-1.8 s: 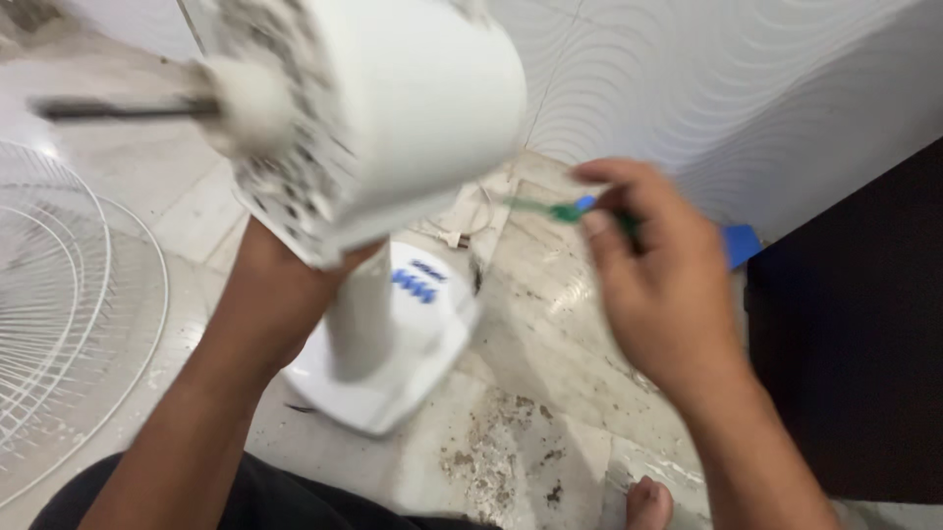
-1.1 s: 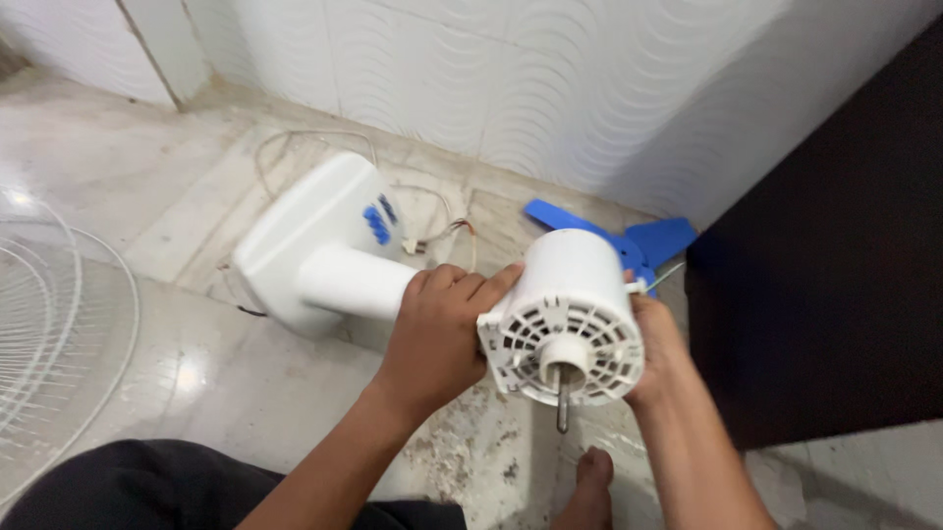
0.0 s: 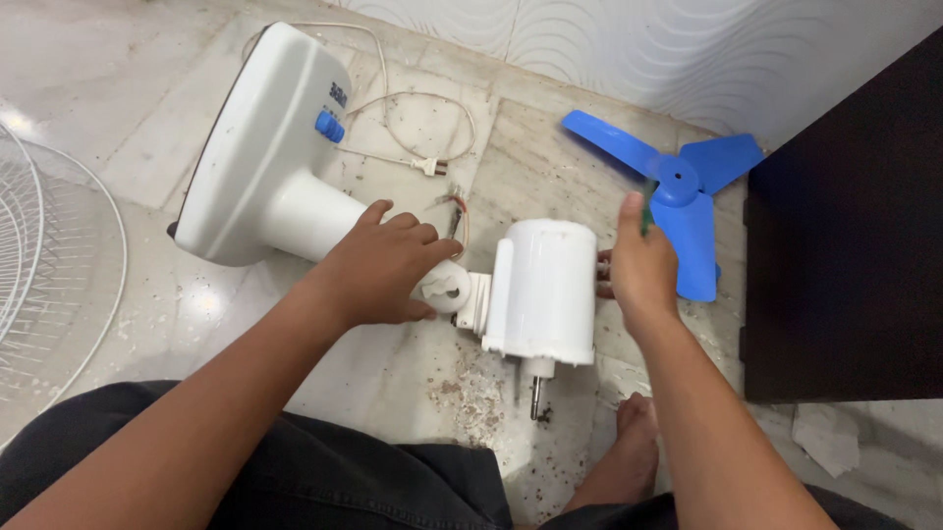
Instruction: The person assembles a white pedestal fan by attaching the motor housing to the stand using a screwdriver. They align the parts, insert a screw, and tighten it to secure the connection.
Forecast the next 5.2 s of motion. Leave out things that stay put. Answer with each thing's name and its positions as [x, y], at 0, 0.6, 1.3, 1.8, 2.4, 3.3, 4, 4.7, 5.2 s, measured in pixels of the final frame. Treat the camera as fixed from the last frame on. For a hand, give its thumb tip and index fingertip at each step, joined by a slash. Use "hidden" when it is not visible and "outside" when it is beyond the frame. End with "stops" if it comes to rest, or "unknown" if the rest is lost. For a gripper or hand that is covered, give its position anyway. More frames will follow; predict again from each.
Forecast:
white fan body with stand and motor: [368, 243] [369, 228] [364, 223] [356, 226] [354, 226] [359, 223] [359, 222] [365, 226] [367, 225]
green screwdriver: [647, 215] [505, 297] [499, 276] [493, 286] [496, 277] [497, 265] [511, 233] [493, 246] [486, 260]
left hand: [425, 319]/[454, 253] [435, 317]/[468, 258] [438, 317]/[463, 265] [429, 298]/[461, 271] [443, 308]/[444, 267] [442, 300]/[435, 270] [450, 305]/[444, 258] [446, 303]/[465, 262] [442, 288]/[451, 263]
right hand: [626, 201]/[620, 230] [491, 310]/[496, 293] [480, 281]/[488, 274] [482, 290]/[489, 283] [480, 284]/[485, 275] [481, 270]/[484, 261] [515, 247]/[516, 223] [495, 283]/[492, 260] [485, 283]/[485, 265]

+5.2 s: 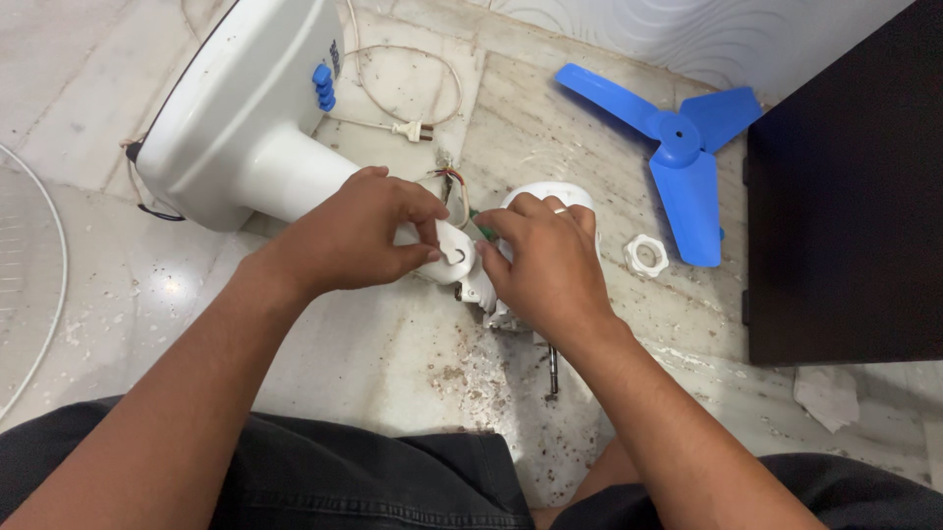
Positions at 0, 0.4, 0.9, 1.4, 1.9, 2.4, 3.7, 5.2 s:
right hand: [481, 250]/[478, 231] [456, 268]/[467, 247] [470, 252]/[469, 245] [460, 265]/[466, 246] [470, 255]/[467, 240] [468, 261]/[465, 240] [471, 271]/[459, 243] [451, 273]/[468, 243]

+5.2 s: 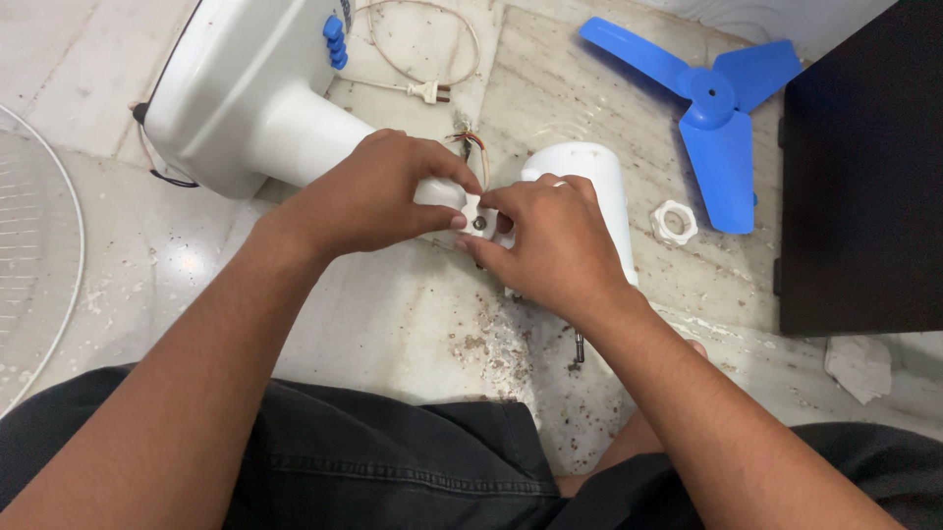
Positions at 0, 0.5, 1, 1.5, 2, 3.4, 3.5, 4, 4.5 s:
left hand: [459, 224]/[470, 193] [468, 216]/[460, 190] [476, 203]/[448, 195] [440, 221]/[473, 182] [453, 223]/[456, 208] [466, 222]/[457, 203] [462, 213]/[461, 197] [454, 243]/[460, 207] [463, 230]/[455, 201]
right hand: [467, 243]/[485, 212] [477, 236]/[484, 230] [478, 238]/[478, 216] [481, 232]/[490, 221] [469, 235]/[477, 222] [472, 247]/[486, 222] [472, 246]/[487, 229] [495, 223]/[495, 211] [479, 242]/[486, 215]

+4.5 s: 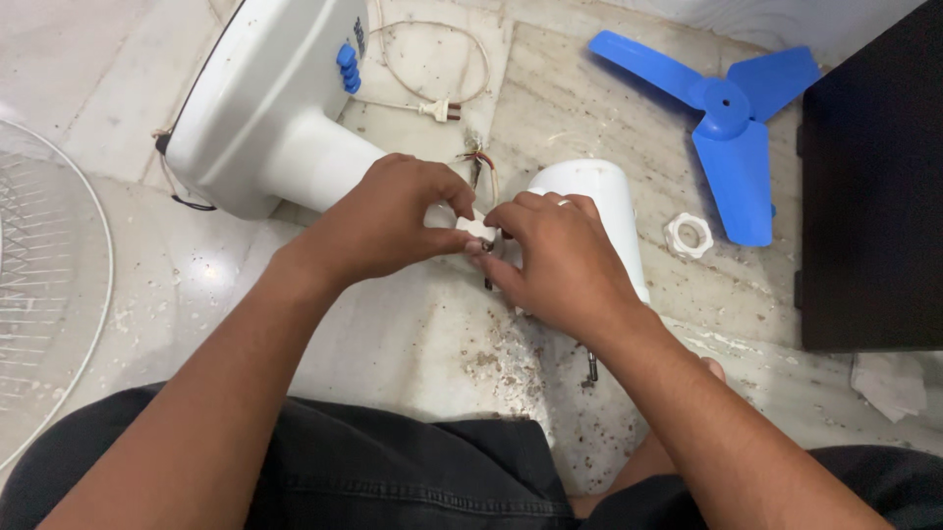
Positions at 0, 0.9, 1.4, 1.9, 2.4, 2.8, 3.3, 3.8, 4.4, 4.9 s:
white fan body with stand and motor: [368, 180] [390, 189] [390, 189] [390, 189] [390, 189] [390, 189] [390, 189] [390, 189] [409, 175] [402, 175]
small white plastic wing knob: [476, 230] [491, 217] [680, 110] [701, 186] [704, 193] [671, 178] stops
left hand: [469, 247]/[460, 218] [480, 235]/[479, 216] [703, 137]/[707, 115] [709, 187]/[706, 181] [749, 194]/[742, 197] [934, 409]/outside [924, 491]/outside [827, 447]/[883, 432] [444, 244]/[476, 174] [466, 251]/[477, 173]
right hand: [484, 259]/[491, 232] [510, 198]/[498, 191] [734, 89]/[725, 76] [739, 178]/[738, 170] [718, 182]/[713, 169] [727, 154]/[726, 150] [679, 180]/[677, 176] [641, 184]/[639, 176] [516, 245]/[511, 221] [509, 254]/[499, 215]

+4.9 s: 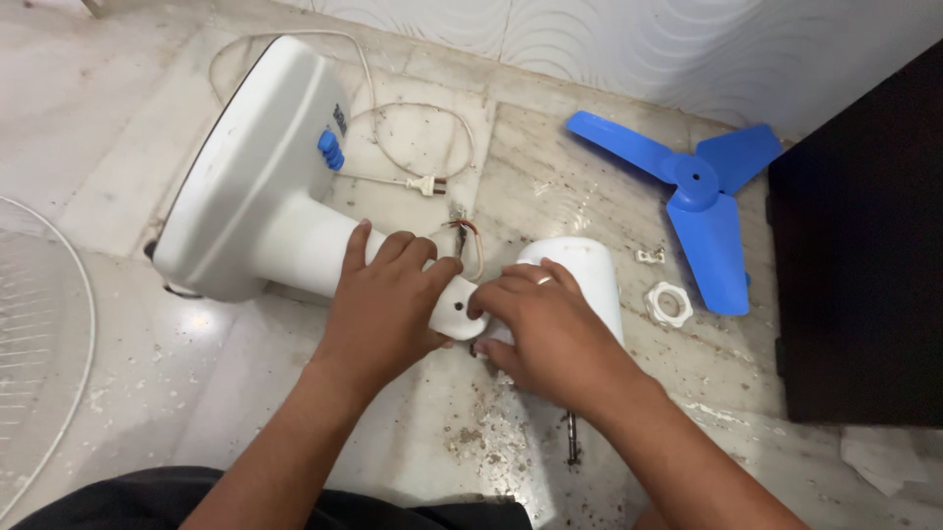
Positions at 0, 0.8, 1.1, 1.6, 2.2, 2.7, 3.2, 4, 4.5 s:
left hand: [446, 342]/[455, 268] [450, 335]/[457, 260] [451, 336]/[456, 262] [452, 339]/[454, 263] [450, 339]/[453, 264] [444, 335]/[453, 260] [447, 309]/[449, 335] [455, 289]/[474, 298] [460, 293]/[478, 300]
right hand: [486, 351]/[475, 312] [490, 347]/[479, 307] [490, 351]/[477, 306] [493, 350]/[477, 303] [491, 349]/[482, 298] [480, 354]/[470, 257] [478, 348]/[477, 244] stops

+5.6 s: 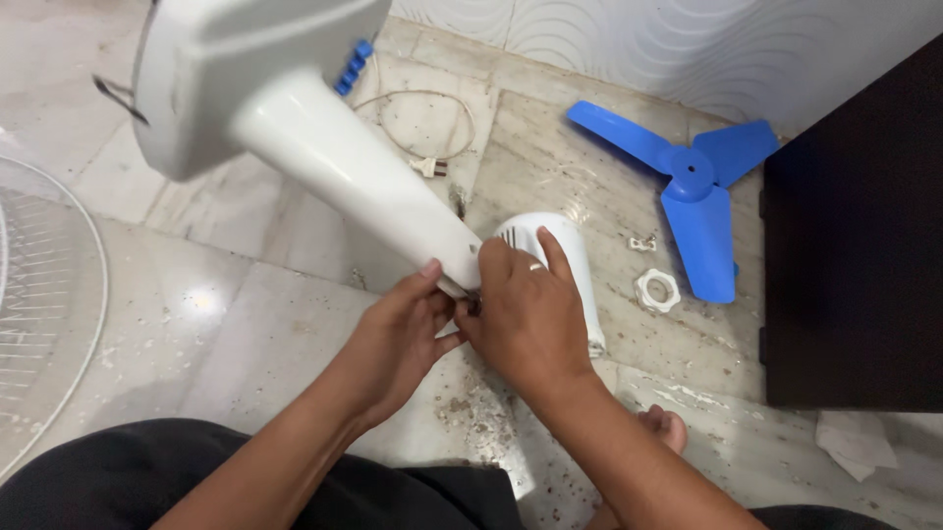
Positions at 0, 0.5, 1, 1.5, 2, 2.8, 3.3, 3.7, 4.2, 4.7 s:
white fan body with stand and motor: [376, 188] [453, 138] [413, 187] [397, 203] [372, 195] [349, 210] [347, 215] [348, 209] [335, 211] [328, 210]
green screwdriver: hidden hidden hidden hidden hidden [511, 248] [515, 266] [539, 223] [514, 264] [483, 279]
left hand: [436, 265]/[480, 271] [445, 254]/[479, 260] [465, 262]/[459, 258] [438, 233]/[449, 223] [426, 221]/[434, 205] [377, 212]/[392, 214] [376, 210]/[385, 212] [382, 209]/[387, 212] [374, 205]/[383, 208] [374, 204]/[380, 207]
right hand: [466, 303]/[490, 266] [490, 271]/[533, 229] [483, 278]/[511, 251] [522, 266]/[521, 254] [507, 249]/[490, 233] [544, 275]/[537, 249] [531, 290]/[503, 252] [527, 237]/[534, 221] [517, 279]/[536, 245] [487, 292]/[500, 263]

